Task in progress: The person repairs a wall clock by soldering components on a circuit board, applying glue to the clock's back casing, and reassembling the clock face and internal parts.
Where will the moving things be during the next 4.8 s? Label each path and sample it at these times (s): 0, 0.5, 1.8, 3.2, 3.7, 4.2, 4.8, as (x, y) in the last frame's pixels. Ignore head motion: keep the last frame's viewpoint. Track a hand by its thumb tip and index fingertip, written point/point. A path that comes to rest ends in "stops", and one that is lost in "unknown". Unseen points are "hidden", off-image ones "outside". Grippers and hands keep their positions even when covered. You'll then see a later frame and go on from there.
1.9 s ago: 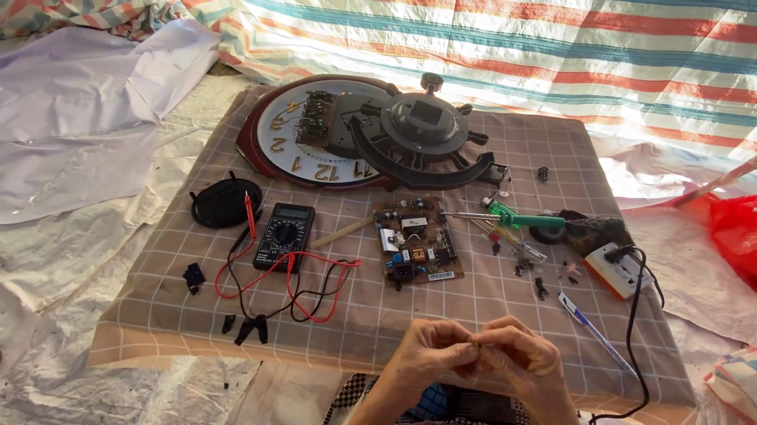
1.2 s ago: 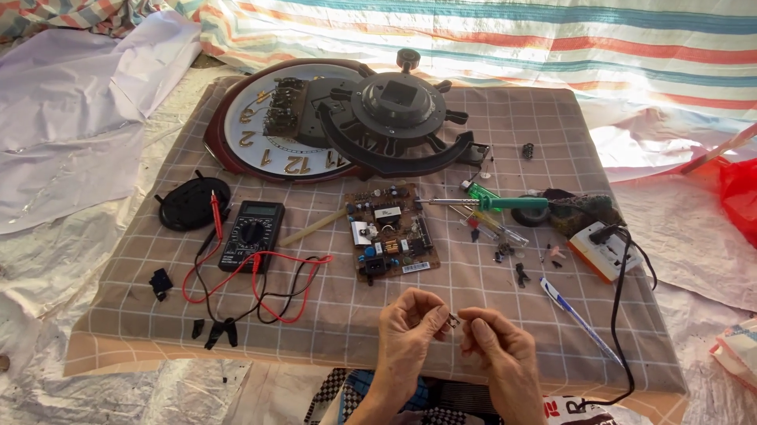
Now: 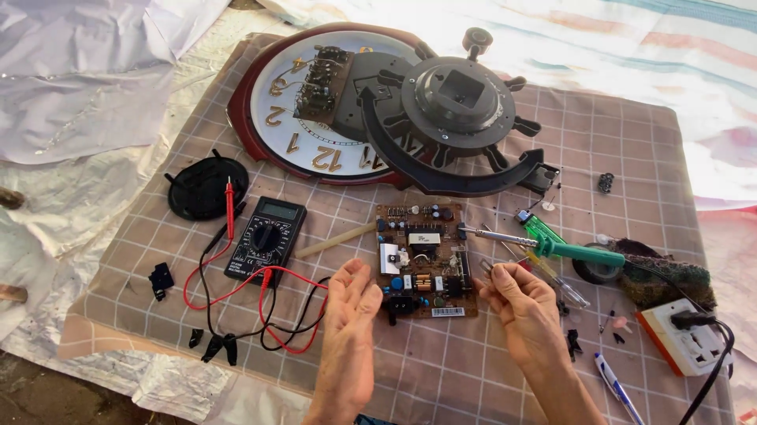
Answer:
small electronic component with metal leads: (487, 267) (493, 276) (483, 292) (471, 302) (471, 325) hidden hidden
left hand: (377, 295)/(365, 264) (386, 289)/(371, 255) (452, 301)/(450, 274) (463, 300)/(464, 304) (466, 326)/(463, 326) (477, 334)/(465, 350) (431, 308)/(433, 318)
right hand: (500, 275)/(496, 271) (507, 280)/(500, 283) (497, 293)/(494, 293) (478, 309)/(480, 299) (468, 328)/(478, 324) (486, 340)/(491, 353) (489, 319)/(498, 341)

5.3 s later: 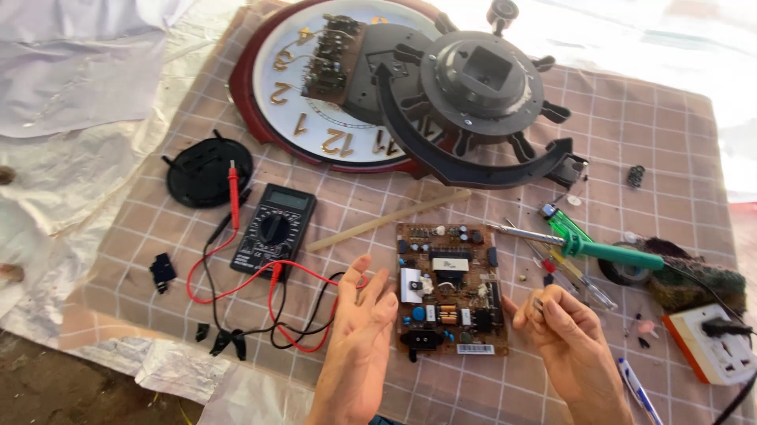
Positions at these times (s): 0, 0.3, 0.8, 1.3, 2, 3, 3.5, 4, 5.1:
small electronic component with metal leads: (539, 306) (541, 299) hidden hidden hidden (551, 291) (564, 284) (579, 281) (694, 303)
brown circuit board with white heatsink: (450, 289) (448, 296) (446, 298) (432, 274) (306, 167) (305, 138) (288, 140) stops
black anchor and ship-wheel clock: (480, 89) (480, 89) (480, 89) (480, 89) (480, 89) (480, 89) (499, 106) (500, 87) (441, 353)
left hand: (395, 305)/(372, 255) (408, 311)/(405, 262) (395, 322)/(390, 261) (374, 302)/(368, 239) (266, 191)/(243, 153) (296, 143)/(246, 103) (424, 128)/(406, 129) (415, 99)/(416, 101) (331, 424)/(340, 385)
right hand: (550, 304)/(545, 316) (552, 300)/(544, 310) (592, 316)/(579, 328) (594, 301)/(582, 313) (590, 292)/(576, 303) (567, 293)/(558, 299) (574, 292)/(566, 296) (591, 289)/(580, 293) (702, 311)/(690, 314)

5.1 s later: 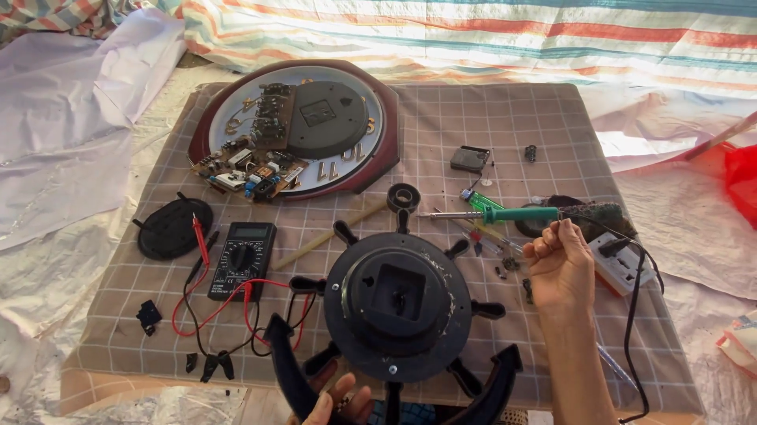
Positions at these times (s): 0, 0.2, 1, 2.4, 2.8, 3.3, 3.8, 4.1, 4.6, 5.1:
small electronic component with metal leads: (561, 217) (555, 218) (540, 187) hidden hidden hidden hidden hidden hidden hidden
black anchor and ship-wheel clock: (397, 307) (405, 287) (401, 286) (411, 285) (410, 283) (409, 271) (412, 255) stops
clear and yellow tester screwdriver: (499, 240) (499, 240) (499, 240) (519, 237) (499, 221) (527, 191) (467, 283) (446, 288) (440, 288) (431, 287)
left hand: (320, 394)/(325, 365) (338, 371)/(347, 350) (320, 363)/(323, 380) (336, 378)/(340, 361) (336, 376)/(341, 358) (340, 365)/(348, 350) (345, 342)/(353, 339) stops
right hand: (567, 221)/(561, 225) (561, 220)/(556, 225) (540, 200)/(541, 192) (522, 238)/(527, 235) (506, 221)/(509, 213) (530, 187)/(537, 177) (456, 283)/(462, 265) (434, 290)/(437, 273) (426, 291)/(429, 278) (414, 294)/(415, 278)

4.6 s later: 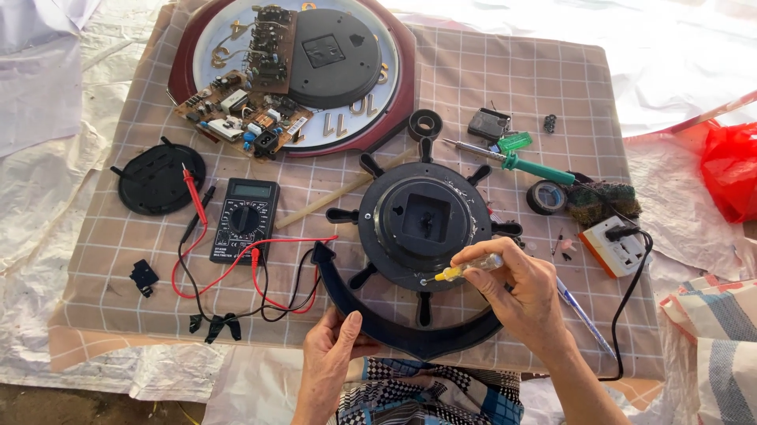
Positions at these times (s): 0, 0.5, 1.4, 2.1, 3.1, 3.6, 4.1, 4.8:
clear and yellow tester screwdriver: (465, 268) (456, 271) (451, 287) (443, 298) (453, 285) (442, 299) (449, 288) (445, 302)
left hand: (358, 317)/(366, 309) (359, 314)/(369, 308) (444, 299)/(441, 227) (447, 298)/(451, 272) (459, 298)/(447, 290) (457, 307)/(457, 287) (450, 294)/(454, 281) (442, 286)/(452, 279)
right hand: (461, 275)/(464, 263) (448, 278)/(453, 263) (437, 292)/(431, 258) (440, 275)/(437, 273) (444, 289)/(462, 279) (448, 295)/(447, 285) (444, 307)/(438, 271) (450, 305)/(445, 274)

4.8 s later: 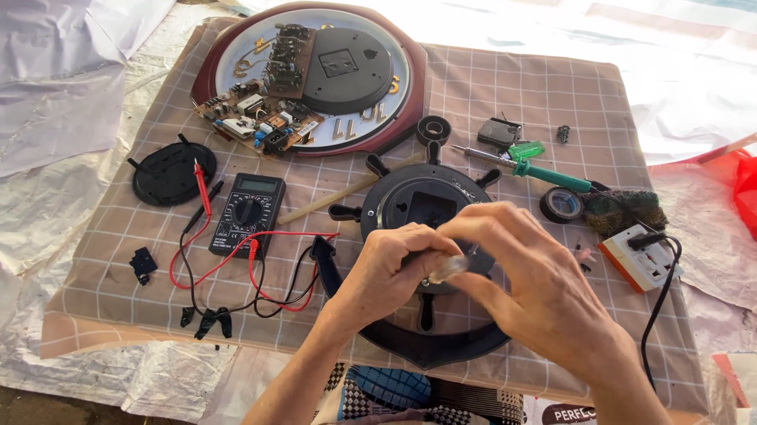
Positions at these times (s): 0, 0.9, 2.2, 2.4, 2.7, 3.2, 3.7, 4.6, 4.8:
clear and yellow tester screwdriver: (445, 270) (447, 265) (459, 254) (464, 255) (455, 260) (448, 260) (452, 238) (453, 242) (446, 247)
left hand: (444, 262)/(456, 255) (455, 282)/(464, 252) (452, 272)/(459, 257) (459, 278)/(451, 262) (451, 278)/(451, 262) (452, 279)/(453, 263) (459, 263)/(443, 244) (456, 262)/(452, 238) (458, 266)/(460, 237)
right hand: (452, 280)/(445, 238) (452, 256)/(454, 249) (465, 262)/(457, 248) (440, 271)/(466, 252) (466, 278)/(454, 244) (444, 280)/(447, 245) (443, 255)/(466, 232) (456, 270)/(433, 225) (456, 244)/(455, 233)

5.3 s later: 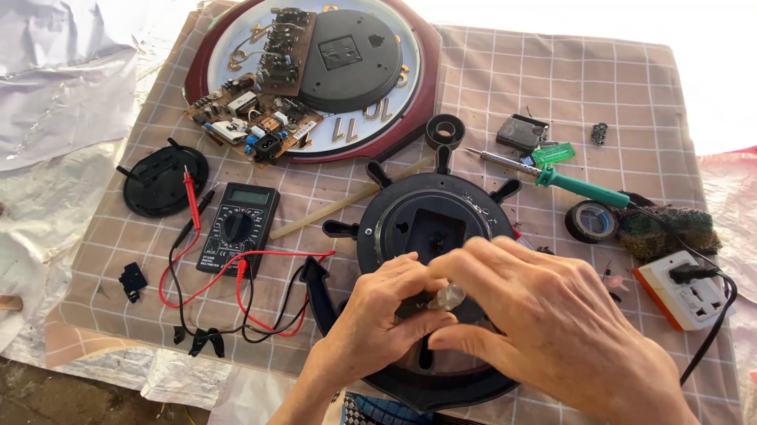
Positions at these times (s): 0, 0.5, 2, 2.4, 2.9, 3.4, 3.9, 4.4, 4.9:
clear and yellow tester screwdriver: (446, 297) (487, 279) (516, 286) (517, 289) (589, 253) (611, 250) (600, 249) (607, 248) (596, 253)
left hand: (450, 323)/(444, 293) (431, 319)/(433, 314) (427, 319)/(420, 327) (423, 320)/(425, 324) (419, 320)/(423, 321) (397, 318)/(407, 319) (410, 323)/(418, 325) (418, 315)/(415, 323) (417, 318)/(416, 327)
right hand: (438, 343)/(442, 277) (497, 281)/(511, 271) (522, 295)/(534, 269) (519, 296)/(533, 274) (611, 253)/(633, 227) (619, 250)/(654, 226) (605, 253)/(637, 226) (616, 244)/(647, 220) (601, 258)/(628, 227)

